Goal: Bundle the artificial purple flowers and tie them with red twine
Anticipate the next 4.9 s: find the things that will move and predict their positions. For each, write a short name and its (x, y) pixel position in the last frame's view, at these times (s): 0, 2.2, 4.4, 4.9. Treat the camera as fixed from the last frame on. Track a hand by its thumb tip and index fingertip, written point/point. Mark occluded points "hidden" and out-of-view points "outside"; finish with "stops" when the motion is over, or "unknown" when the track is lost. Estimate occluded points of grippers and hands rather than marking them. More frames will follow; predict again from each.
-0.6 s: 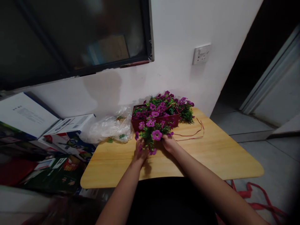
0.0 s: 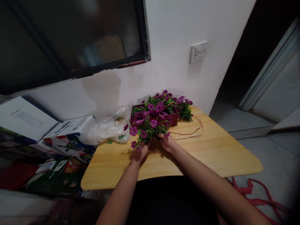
bunch of artificial purple flowers: (148, 130) (148, 129) (156, 125) (155, 128)
left hand: (150, 138)/(150, 138) (150, 138)/(150, 142) (154, 142)/(153, 148) (153, 142)/(153, 148)
right hand: (156, 134)/(157, 128) (155, 132)/(152, 131) (166, 125)/(160, 125) unknown

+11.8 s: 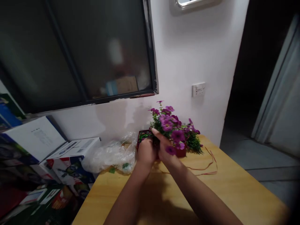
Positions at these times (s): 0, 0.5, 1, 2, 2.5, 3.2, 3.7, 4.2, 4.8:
bunch of artificial purple flowers: (169, 128) (173, 118) (175, 120) (167, 111) (180, 117) (177, 124) (174, 122) (173, 123) (176, 123)
left hand: (156, 142)/(157, 144) (165, 138)/(164, 142) (162, 134)/(163, 142) (152, 129)/(153, 139) (163, 135)/(163, 143) (156, 131)/(159, 136) (169, 144)/(164, 137) (160, 136)/(161, 141) (160, 135)/(160, 146)

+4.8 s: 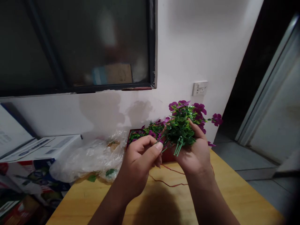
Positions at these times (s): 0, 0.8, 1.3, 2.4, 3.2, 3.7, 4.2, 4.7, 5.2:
left hand: (162, 143)/(159, 158) (167, 152)/(160, 153) (174, 156)/(164, 155) (177, 162)/(166, 158) (167, 159)/(167, 156) (164, 152)/(165, 148) (164, 150)/(165, 148) (164, 152)/(166, 150) (163, 154)/(164, 153)

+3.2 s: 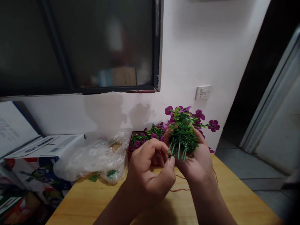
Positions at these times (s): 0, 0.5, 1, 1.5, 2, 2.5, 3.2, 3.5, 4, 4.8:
bunch of artificial purple flowers: (184, 129) (184, 129) (185, 130) (187, 128) (188, 128) (190, 128) (194, 128) (199, 127) (208, 126) (197, 124)
left hand: (170, 161)/(170, 158) (167, 154)/(168, 150) (167, 151)/(169, 150) (167, 154)/(170, 151) (166, 155)/(167, 154) (165, 154)/(164, 153) (163, 156)/(175, 145) (167, 160)/(175, 147) (167, 148)/(172, 143) (174, 155)/(172, 152)
right hand: (187, 126)/(184, 123) (186, 127)/(181, 121) (186, 127)/(182, 123) (189, 127)/(185, 122) (190, 126)/(185, 122) (191, 126)/(187, 122) (192, 127)/(191, 121) (198, 127)/(196, 123) (204, 125)/(204, 123) (192, 123)/(190, 124)

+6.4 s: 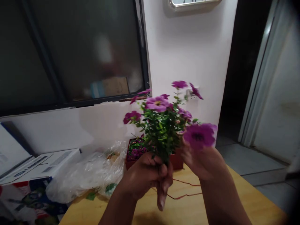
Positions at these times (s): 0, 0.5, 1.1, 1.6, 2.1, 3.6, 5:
bunch of artificial purple flowers: (165, 122) (92, 110) (107, 109) (181, 126) (187, 127) (191, 128) (126, 91)
left hand: (171, 170)/(171, 181) (131, 139)/(132, 141) (134, 141)/(135, 145) (148, 154)/(154, 151) (163, 159)/(167, 167) (161, 147)/(158, 168) (109, 138)/(108, 157)
right hand: (182, 135)/(183, 134) (161, 137)/(161, 124) (156, 141)/(156, 128) (156, 140)/(162, 132) unknown

